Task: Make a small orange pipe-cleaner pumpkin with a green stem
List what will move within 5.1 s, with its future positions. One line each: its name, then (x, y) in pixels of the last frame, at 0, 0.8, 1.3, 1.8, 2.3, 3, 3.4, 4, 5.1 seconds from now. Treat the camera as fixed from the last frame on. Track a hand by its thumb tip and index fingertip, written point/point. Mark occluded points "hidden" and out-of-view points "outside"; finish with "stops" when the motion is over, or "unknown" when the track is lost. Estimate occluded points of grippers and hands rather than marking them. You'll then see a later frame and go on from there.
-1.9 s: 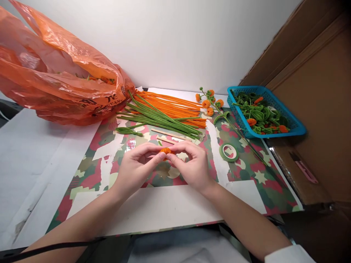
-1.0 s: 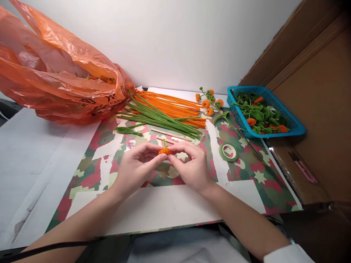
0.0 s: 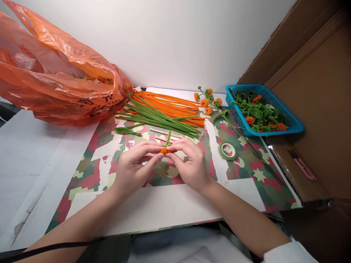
orange pipe-cleaner pumpkin with green stem: (165, 150) (163, 152) (166, 155) (165, 172) (160, 157) (165, 157) (165, 156) (164, 154) (163, 153)
left hand: (163, 155)/(166, 153) (163, 159)/(162, 147) (165, 154)/(162, 154) (174, 173)/(171, 160) (166, 158)/(165, 155) (161, 157)/(164, 157) (162, 158)/(164, 157) (165, 157)/(160, 156) (162, 153)/(161, 147)
right hand: (167, 152)/(165, 154) (168, 153)/(167, 155) (170, 150)/(167, 151) (186, 139)/(182, 140) (161, 164)/(160, 152) (164, 163)/(161, 150) (166, 161)/(160, 148) (159, 164)/(161, 149) (160, 163)/(161, 147)

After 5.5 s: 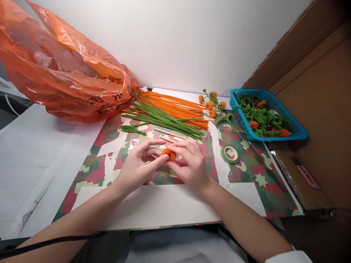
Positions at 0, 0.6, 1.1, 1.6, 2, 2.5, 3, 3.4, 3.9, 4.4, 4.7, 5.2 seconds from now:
orange pipe-cleaner pumpkin with green stem: (169, 154) (166, 149) (169, 152) (168, 154) (169, 157) (168, 157) (169, 158) (169, 157) (165, 147) (169, 151) stops
left hand: (170, 156)/(167, 144) (164, 153)/(164, 148) (167, 155)/(164, 155) (167, 150)/(163, 146) (168, 152)/(162, 147) (169, 153)/(161, 147) (169, 153)/(162, 149) (167, 151)/(165, 149) (167, 153)/(162, 147) (168, 155)/(164, 156) (166, 154)/(162, 150) (165, 149)/(166, 146)
right hand: (166, 158)/(166, 151) (166, 155)/(169, 150) (164, 158)/(169, 155) (166, 159)/(169, 149) (162, 162)/(164, 155) (160, 165)/(163, 152) (162, 162)/(165, 155) (166, 160)/(166, 155) (166, 158)/(174, 150) (167, 157)/(170, 155) (166, 159)/(170, 155) (170, 153)/(171, 149)

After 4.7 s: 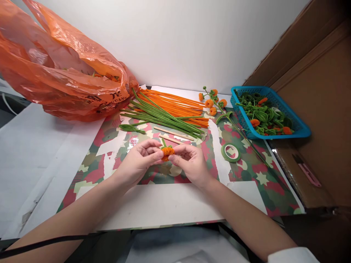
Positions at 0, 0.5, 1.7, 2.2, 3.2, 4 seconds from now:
left hand: (165, 153)/(161, 148) (165, 148)/(166, 144) (170, 152)/(167, 144) (172, 155)/(168, 145) (171, 154)/(169, 144) (172, 156)/(168, 137)
right hand: (166, 158)/(170, 153) (170, 152)/(170, 148) (169, 157)/(166, 145) (172, 155)/(169, 143) (170, 157)/(169, 144) (168, 159)/(170, 149)

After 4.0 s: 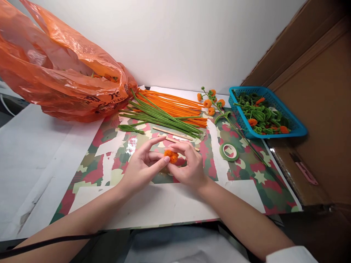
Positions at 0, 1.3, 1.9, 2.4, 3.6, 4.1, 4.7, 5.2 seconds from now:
orange pipe-cleaner pumpkin with green stem: (171, 156) (166, 149) (169, 149) (168, 150) (170, 151) (170, 149) (168, 152) (168, 152)
left hand: (171, 156)/(167, 137) (163, 148)/(165, 149) (166, 148)/(166, 148) (167, 150)/(161, 153) (169, 152)/(170, 148) (168, 153)/(170, 145) (167, 155)/(166, 148) (166, 154)/(165, 148)

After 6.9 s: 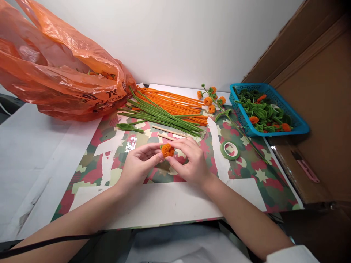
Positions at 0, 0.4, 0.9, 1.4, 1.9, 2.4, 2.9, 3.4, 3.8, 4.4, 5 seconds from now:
left hand: (165, 153)/(164, 146) (167, 154)/(165, 147) (167, 154)/(165, 149) (167, 154)/(165, 148) (167, 154)/(165, 148) (168, 155)/(165, 149) (169, 159)/(164, 153) (169, 156)/(164, 152) (166, 160)/(165, 153) (167, 151)/(165, 155) (163, 148)/(163, 147)

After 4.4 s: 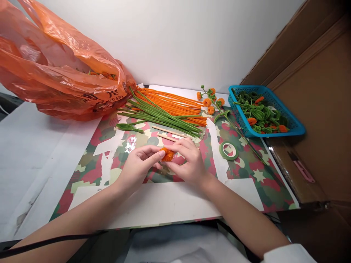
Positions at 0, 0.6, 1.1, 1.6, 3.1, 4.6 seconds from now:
left hand: (167, 151)/(165, 155) (163, 148)/(163, 147) (162, 145)/(163, 147) (164, 148)/(164, 147) (165, 151)/(164, 150) (167, 153)/(167, 153)
right hand: (164, 158)/(163, 151) (164, 159)/(166, 144) (173, 144)/(170, 142) (175, 145)/(170, 146) (168, 152)/(168, 151) (168, 155)/(167, 154)

